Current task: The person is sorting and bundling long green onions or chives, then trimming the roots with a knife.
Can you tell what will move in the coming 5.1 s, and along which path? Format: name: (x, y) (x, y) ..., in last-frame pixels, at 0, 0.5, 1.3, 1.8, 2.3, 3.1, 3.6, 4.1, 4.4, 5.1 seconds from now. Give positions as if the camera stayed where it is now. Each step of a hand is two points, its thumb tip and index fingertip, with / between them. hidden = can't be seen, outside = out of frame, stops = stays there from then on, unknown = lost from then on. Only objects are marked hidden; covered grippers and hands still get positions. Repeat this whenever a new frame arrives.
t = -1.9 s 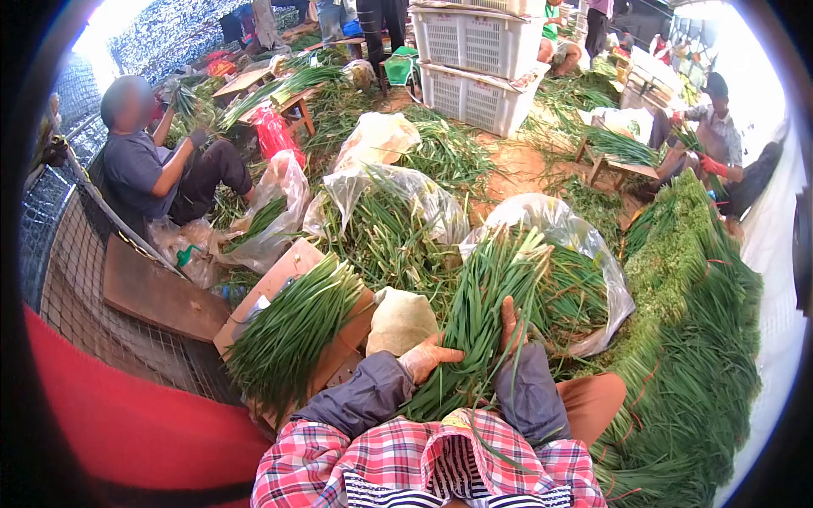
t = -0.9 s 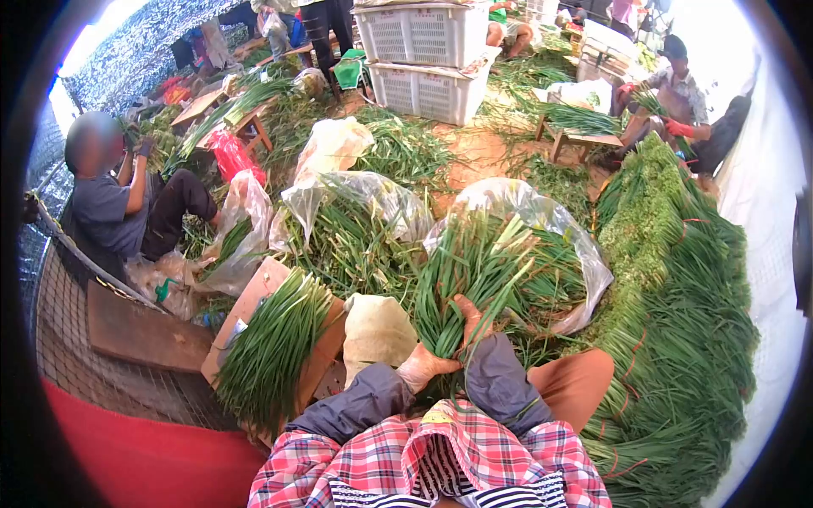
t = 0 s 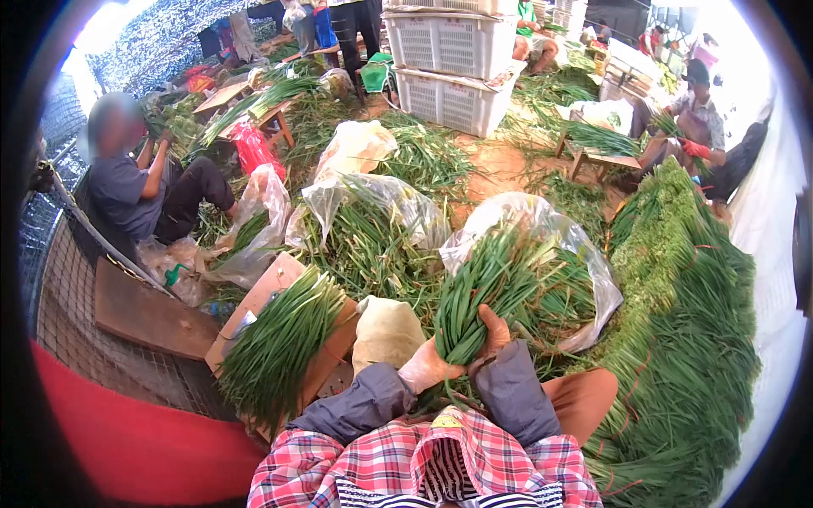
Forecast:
bunch of long green chives: (480, 298) (464, 310) (400, 339) (413, 336) (406, 349) (407, 368) (408, 371) (412, 375) (407, 373) (385, 346)
left hand: (469, 368)/(468, 336) (456, 378)/(463, 350) (387, 387)/(398, 363) (388, 382)/(383, 344) (370, 385)/(371, 350) (359, 382)/(389, 354) (347, 384)/(375, 361) (352, 380)/(379, 365) (346, 381)/(372, 367) (360, 389)/(363, 368)
right hand: (482, 309)/(468, 294) (496, 309)/(474, 294) (623, 280)/(603, 276) (432, 327)/(433, 317) (547, 304)/(541, 304) (437, 364)/(448, 343) (555, 306)/(556, 310) (468, 359)/(473, 351) (491, 330)/(491, 325) (554, 289)/(554, 293)

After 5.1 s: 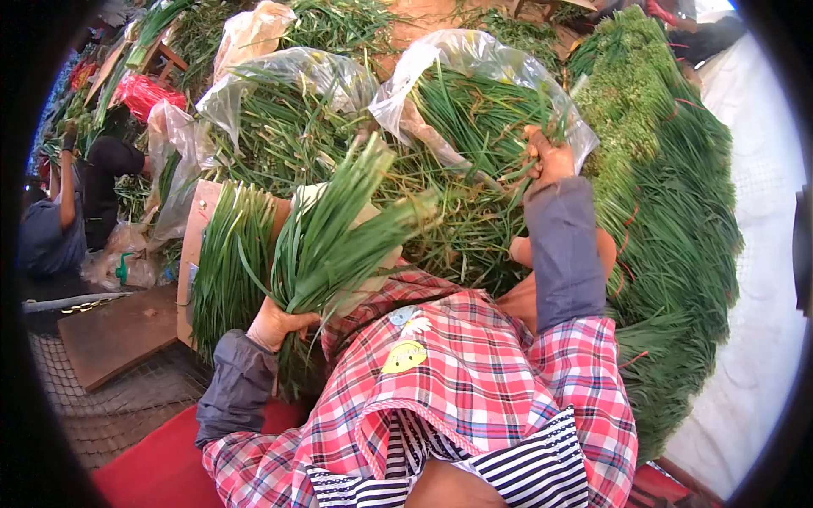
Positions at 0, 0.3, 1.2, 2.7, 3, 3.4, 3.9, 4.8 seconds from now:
bunch of long green chives: (328, 251) (316, 239) (335, 243) (329, 225) (332, 223) (335, 227) (371, 224) (357, 225)
left hand: (317, 317)/(312, 288) (321, 309)/(316, 286) (331, 318)/(325, 276) (344, 299)/(337, 281) (345, 297)/(335, 277) (354, 296)/(349, 279) (370, 296)/(359, 265) (363, 291)/(356, 258)
right hand: (526, 133)/(527, 137) (462, 189)/(463, 176) (428, 216)/(419, 195) (397, 196)/(417, 163) (401, 183)/(407, 173) (411, 172)/(414, 180) (423, 182)/(419, 178) (449, 142)/(445, 144)

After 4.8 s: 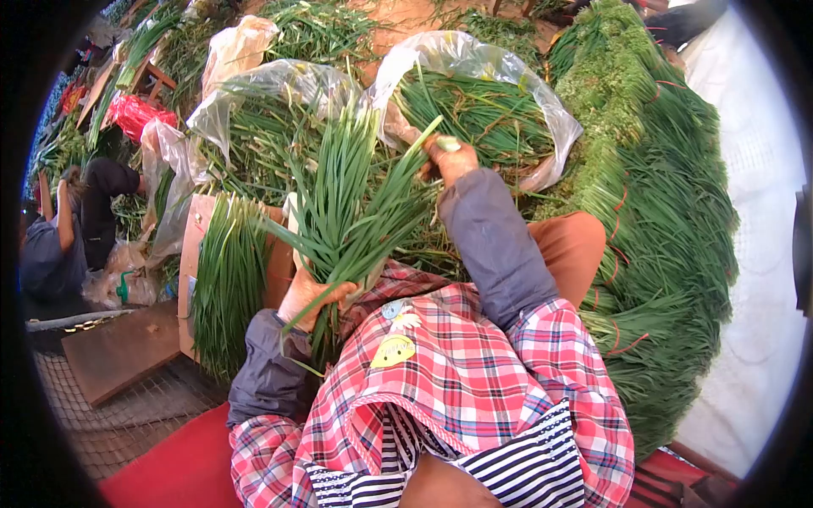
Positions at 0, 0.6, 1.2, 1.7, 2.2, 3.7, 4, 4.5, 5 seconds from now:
bunch of long green chives: (343, 226) (294, 223) (316, 228) (326, 234) (337, 248) (445, 144) (493, 139) (437, 222) (426, 247)
left hand: (352, 288)/(344, 258) (307, 298)/(303, 277) (314, 309)/(309, 280) (323, 310)/(320, 280) (326, 322)/(325, 296) (411, 215)/(435, 163) (344, 206)/(359, 164) (391, 185)/(404, 170) (404, 201)/(424, 170)
right hand: (428, 139)/(425, 142) (438, 212)/(434, 193) (392, 217)/(386, 206) (384, 210)/(382, 208) (449, 190)/(452, 184) (450, 142)/(412, 142) (488, 153)/(450, 140) (444, 211)/(442, 194) (467, 182)/(460, 160)

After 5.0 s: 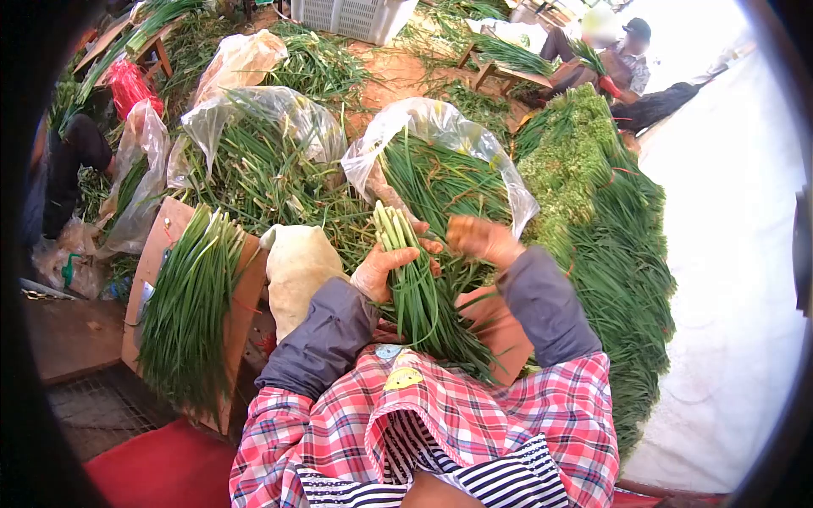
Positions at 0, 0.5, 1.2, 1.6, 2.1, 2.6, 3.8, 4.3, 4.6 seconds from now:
bunch of long green chives: (422, 295) (433, 303) (464, 284) (463, 289) (438, 287) (415, 287) (413, 279) (420, 290) (423, 289)
left hand: (413, 252)/(425, 229) (442, 266)/(441, 237) (398, 193)/(385, 197) (457, 266)/(473, 228) (436, 245)/(435, 230) (410, 246)/(409, 222) (398, 253)/(404, 232) (417, 256)/(421, 232) (424, 262)/(425, 234)
right hand: (456, 245)/(448, 225) (400, 252)/(390, 228) (469, 299)/(433, 268) (478, 284)/(428, 295) (452, 258)/(451, 248) (405, 258)/(394, 210) (436, 263)/(419, 263) (443, 246)/(440, 233) (409, 244)/(415, 238)

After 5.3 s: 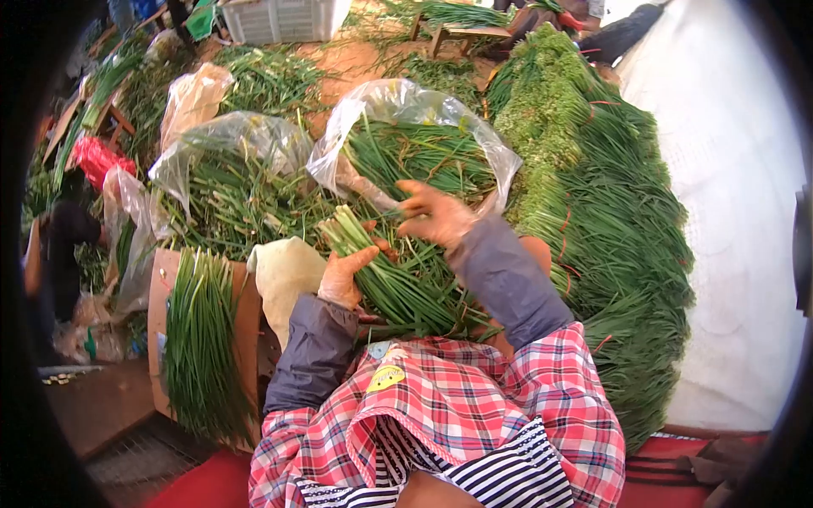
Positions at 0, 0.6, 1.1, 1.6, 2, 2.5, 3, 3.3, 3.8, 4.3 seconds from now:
bunch of long green chives: (391, 279) (277, 215) (277, 185) (288, 165) (227, 176) (271, 191) (281, 211) (286, 218) (288, 228) (300, 228)
left hand: (373, 251)/(371, 225) (195, 189)/(184, 161) (179, 158)/(172, 134) (265, 124)/(257, 97) (128, 162)/(127, 149) (179, 171)/(171, 155) (227, 189)/(217, 166) (223, 194)/(213, 172) (219, 206)/(212, 180) (245, 198)/(239, 173)
right hand: (403, 229)/(401, 186) (396, 274)/(387, 261) (368, 250)/(349, 230) (351, 239)/(326, 209) (467, 210)/(462, 199) (367, 186)/(370, 174) (378, 193)/(377, 195) (496, 137)/(480, 133) (450, 159)/(443, 156) (367, 220)/(370, 214)

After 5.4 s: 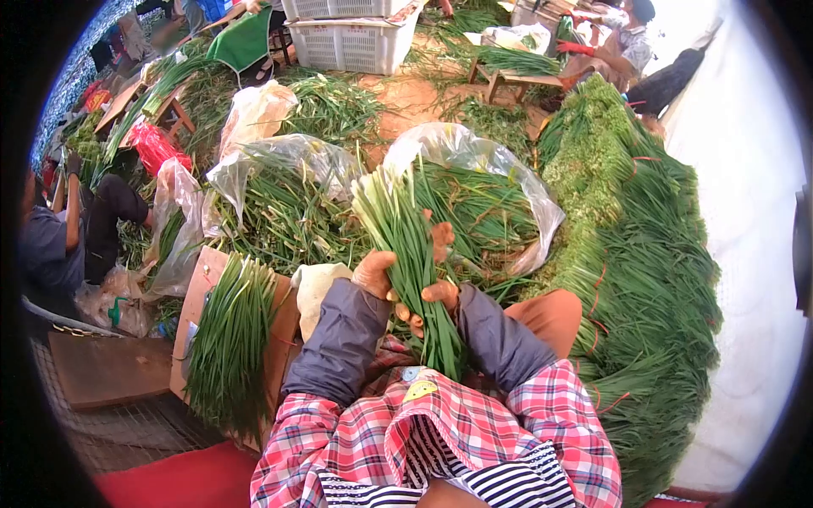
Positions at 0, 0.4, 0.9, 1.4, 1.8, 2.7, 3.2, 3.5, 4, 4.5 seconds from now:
bunch of long green chives: (412, 267) (419, 289) (424, 305) (421, 312) (412, 303) (422, 311) (398, 304) (422, 307) (422, 323) (396, 291)
left hand: (398, 247)/(427, 214) (408, 265)/(429, 248) (423, 294)/(440, 264) (412, 302)/(441, 279) (406, 289)/(427, 270) (424, 301)/(439, 279) (394, 298)/(411, 260) (425, 301)/(442, 272) (421, 309)/(438, 283) (379, 263)/(376, 246)
right hand: (428, 296)/(391, 301) (435, 223)/(437, 180) (449, 209)/(446, 199) (432, 235)/(434, 242) (425, 235)/(423, 236) (437, 253)/(435, 241) (477, 236)/(474, 211) (387, 246)/(377, 206) (375, 240)/(376, 240) (443, 336)/(433, 302)

